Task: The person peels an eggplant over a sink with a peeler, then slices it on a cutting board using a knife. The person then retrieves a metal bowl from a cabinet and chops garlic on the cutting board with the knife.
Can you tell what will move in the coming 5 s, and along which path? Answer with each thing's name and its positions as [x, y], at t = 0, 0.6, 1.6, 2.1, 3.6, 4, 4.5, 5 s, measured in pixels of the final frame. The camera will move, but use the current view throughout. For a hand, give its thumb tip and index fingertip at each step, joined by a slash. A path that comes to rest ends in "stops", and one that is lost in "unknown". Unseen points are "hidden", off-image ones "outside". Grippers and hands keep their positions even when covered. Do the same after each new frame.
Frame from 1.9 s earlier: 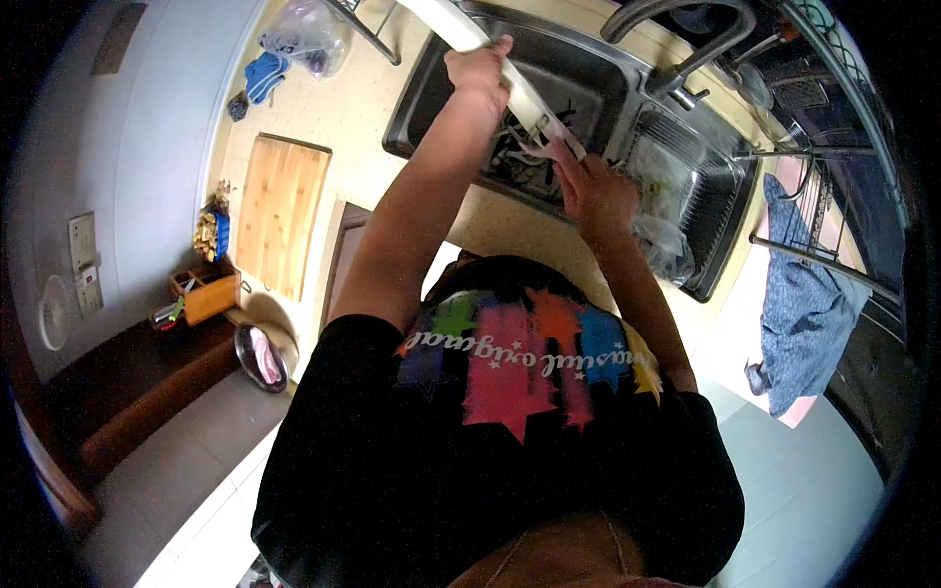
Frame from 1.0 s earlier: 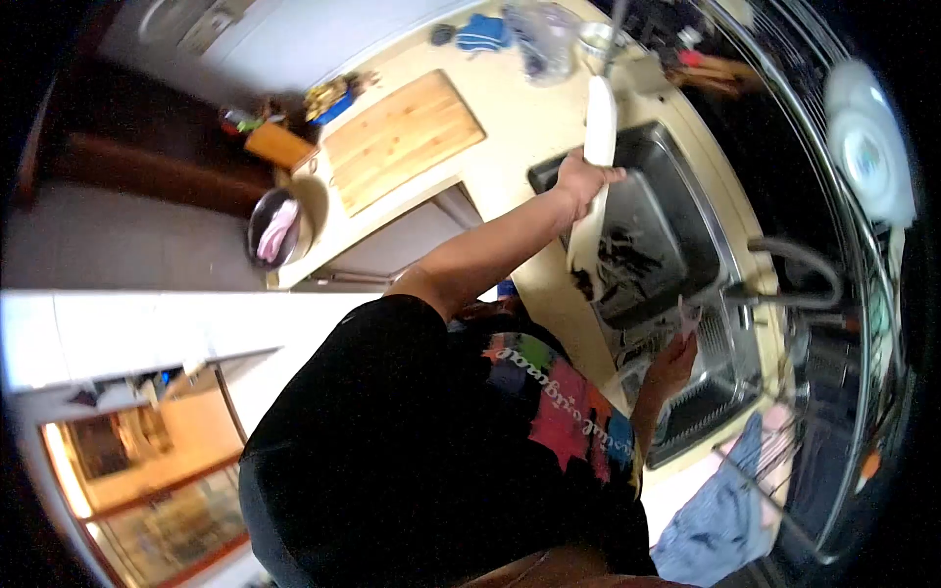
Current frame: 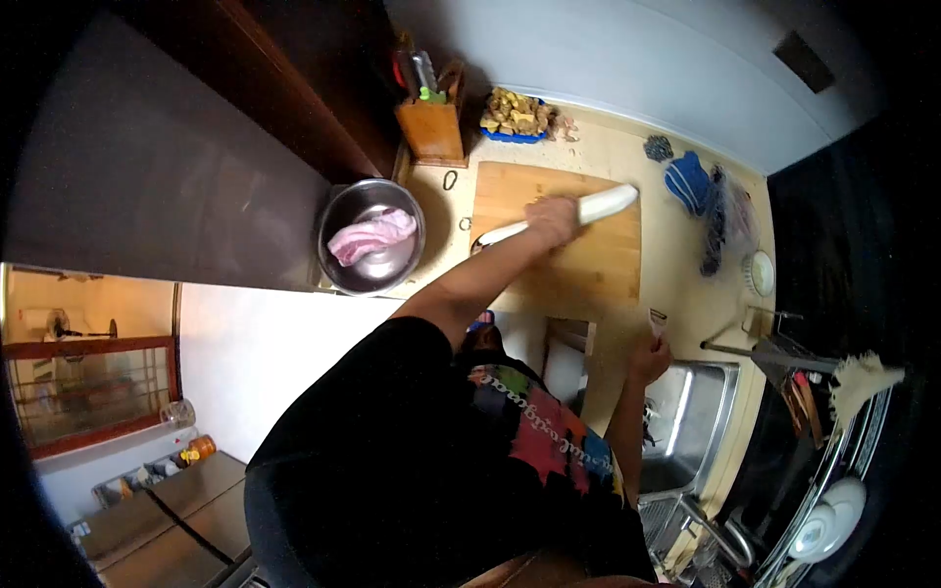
long peeled eggplant: [557, 218] [549, 204] [509, 190] [508, 162] [535, 230] [536, 233] [537, 226] [530, 230]
pink vegetable peeler: [657, 329] hidden hidden hidden [662, 297] stops
steel cleaver knife: [425, 78] [425, 78] [422, 61] [482, 3] [613, 258] [612, 269] [602, 254] [593, 246]
left hand: [584, 231]/[572, 210] [566, 204]/[563, 179] [484, 223]/[481, 190] [505, 161]/[510, 146] [579, 248]/[593, 237] [583, 274]/[600, 263] [584, 261]/[601, 249] [579, 261]/[595, 255]
right hand: [651, 331]/[658, 336] [664, 276]/[669, 281] [402, 45]/[427, 42] [511, 4]/outside [620, 291]/[625, 279] [623, 283]/[624, 276] [624, 286]/[623, 276] [616, 280]/[611, 271]

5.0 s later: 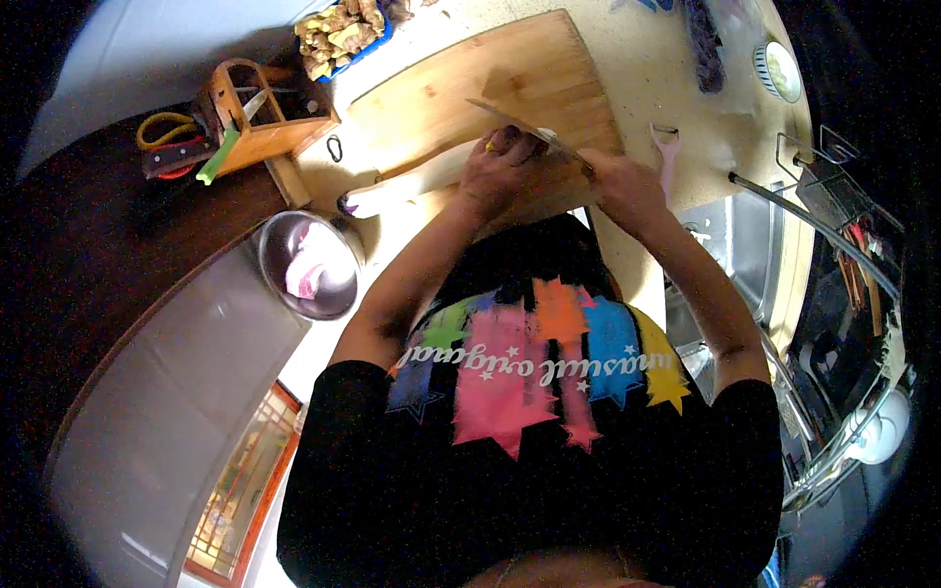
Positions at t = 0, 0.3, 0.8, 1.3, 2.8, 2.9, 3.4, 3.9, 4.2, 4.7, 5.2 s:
long peeled eggplant: [445, 168] [438, 170] [436, 173] [434, 174] [430, 176] [428, 176] [426, 178] stops
steel cleaver knife: [540, 134] [533, 126] [532, 130] [529, 134] [531, 139] [522, 134] [520, 136] [521, 139] [518, 134] stops
left hand: [530, 167]/[548, 150] [529, 170]/[548, 152] [528, 167]/[545, 150] [526, 167]/[537, 153] [518, 165]/[527, 150] [518, 164]/[528, 149] [514, 163]/[520, 147] [508, 164]/[515, 151] [505, 166]/[513, 154] [501, 168]/[510, 150] [499, 174]/[508, 156]
right hand: [590, 173]/[579, 158] [584, 164]/[574, 149] [575, 171]/[566, 155] [571, 170]/[565, 156] [576, 183]/[574, 175] [560, 173]/[558, 165] [557, 176]/[562, 173] [562, 181]/[572, 181] [556, 171]/[566, 171] [546, 171]/[557, 170] [548, 167]/[560, 168]

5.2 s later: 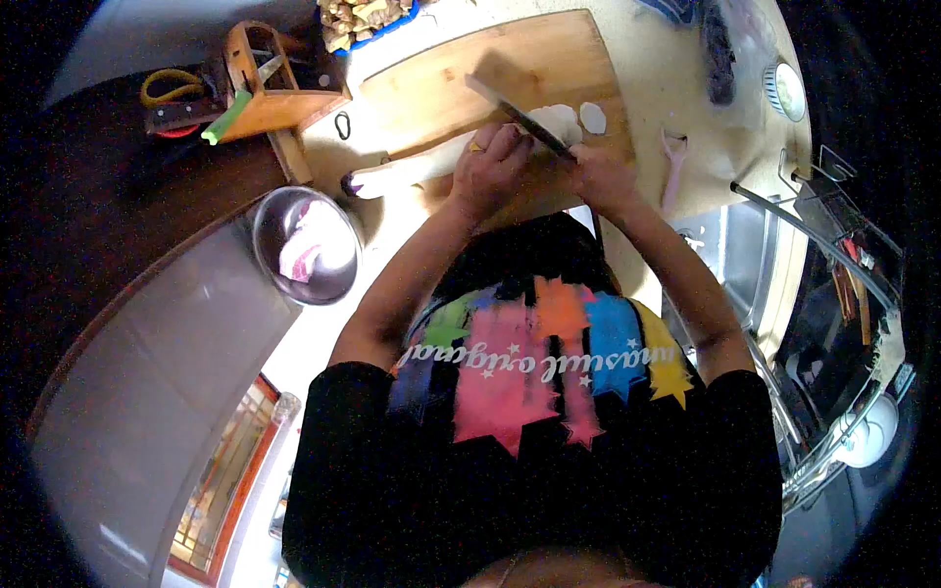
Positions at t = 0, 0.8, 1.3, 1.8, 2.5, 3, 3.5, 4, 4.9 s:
long peeled eggplant: [435, 162] [428, 162] [426, 163] [426, 163] [424, 164] [423, 166] [424, 165] [422, 166] [416, 168]
steel cleaver knife: [531, 126] [531, 138] [526, 135] [529, 110] [519, 116] [511, 119] [506, 122] stops
left hand: [517, 161]/[528, 144] [507, 157]/[518, 140] [506, 160]/[515, 141] [503, 154]/[509, 139] [502, 153]/[510, 134] [502, 153]/[509, 136] [503, 153]/[511, 136] [499, 153]/[507, 137] [487, 159]/[495, 138]
right hand: [565, 159]/[576, 161] [576, 179]/[582, 177] [569, 174]/[579, 174] [562, 150]/[564, 144] [555, 153]/[565, 151] [551, 153]/[555, 151] [551, 162]/[559, 156] [542, 164]/[557, 165] [541, 163]/[557, 162]

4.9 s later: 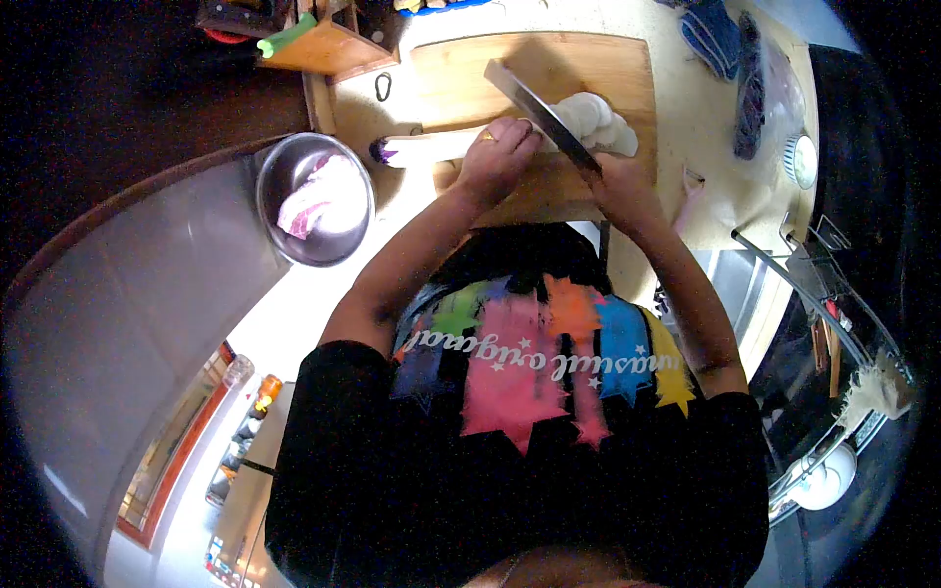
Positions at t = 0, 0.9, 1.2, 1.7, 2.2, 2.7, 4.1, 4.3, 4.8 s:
steel cleaver knife: [551, 125] [529, 126] [545, 134] [547, 130] [535, 117] [524, 124] [535, 122] [541, 135] [534, 130]
left hand: [523, 153]/[536, 136] [516, 154]/[530, 138] [512, 151]/[527, 135] [514, 153]/[526, 136] [505, 155]/[518, 139] [498, 156]/[518, 139] [513, 158]/[526, 139] stops
right hand: [578, 169]/[591, 172] [566, 171]/[577, 173] [583, 177]/[591, 178] [577, 175]/[588, 176] [568, 164]/[575, 163] [551, 168]/[556, 166] [570, 164]/[573, 161] [577, 176]/[585, 175] [569, 175]/[579, 173]

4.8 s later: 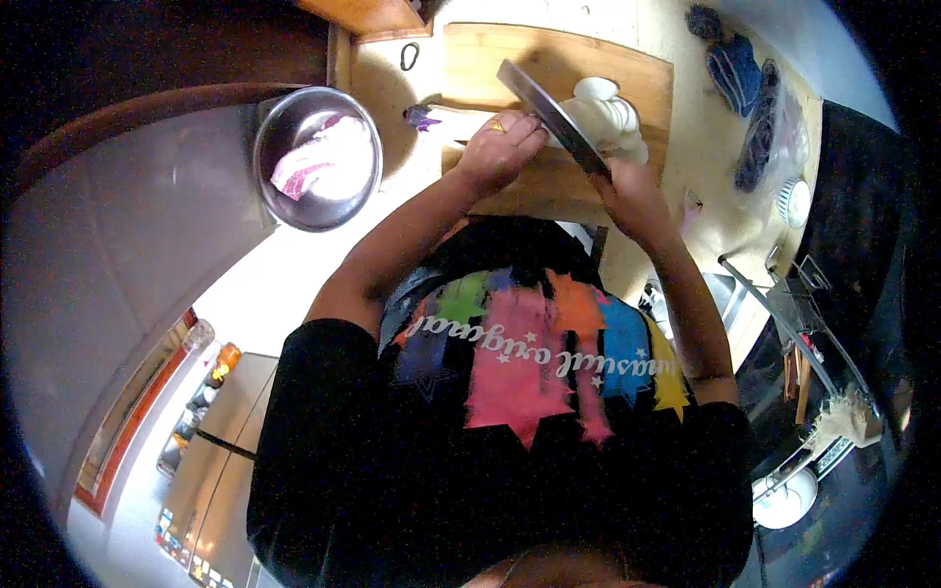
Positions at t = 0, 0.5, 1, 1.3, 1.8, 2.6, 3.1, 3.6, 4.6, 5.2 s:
steel cleaver knife: [562, 126] [553, 120] [541, 114] [537, 121] [556, 122] [524, 118] [519, 119] [550, 109] [553, 134] [540, 121]
left hand: [528, 147]/[547, 132] [524, 150]/[538, 135] [519, 146]/[532, 132] [518, 147]/[532, 135] [517, 146]/[531, 131] [511, 150]/[527, 133] stops
right hand: [590, 177]/[598, 177] [580, 164]/[585, 163] [566, 160]/[572, 158] [572, 170]/[579, 173] [588, 168]/[597, 168] [553, 164]/[564, 163] [550, 165]/[558, 166] [578, 155]/[589, 153] [584, 181]/[598, 183] [569, 167]/[579, 168]

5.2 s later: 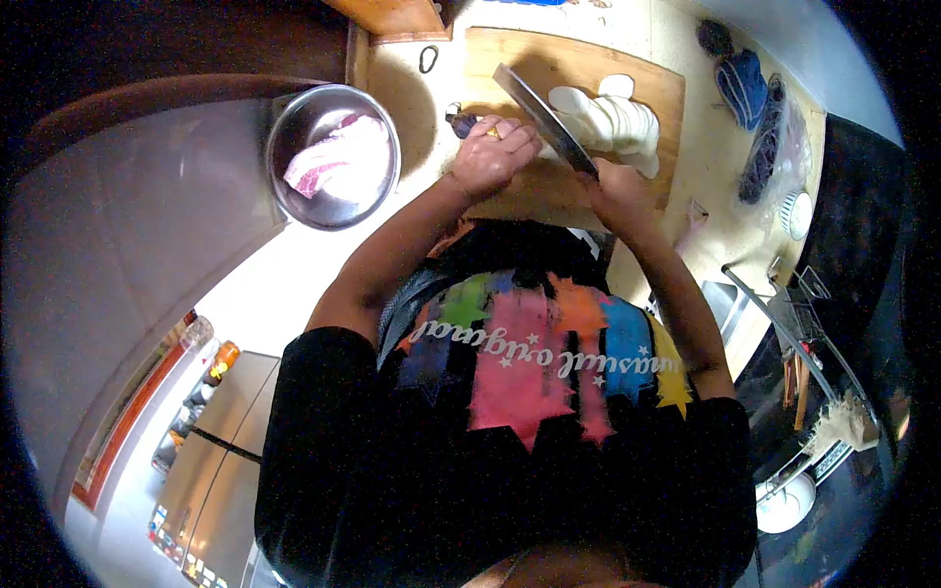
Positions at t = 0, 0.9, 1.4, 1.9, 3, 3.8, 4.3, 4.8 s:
steel cleaver knife: [554, 129] [557, 141] [545, 125] [538, 118] [529, 114] stops
right hand: [581, 175]/[590, 176] [588, 191]/[600, 194] [568, 171]/[577, 169] [557, 164]/[565, 166] [541, 164]/[555, 164] [546, 169]/[556, 166] [548, 171]/[559, 168] [554, 178]/[571, 173]

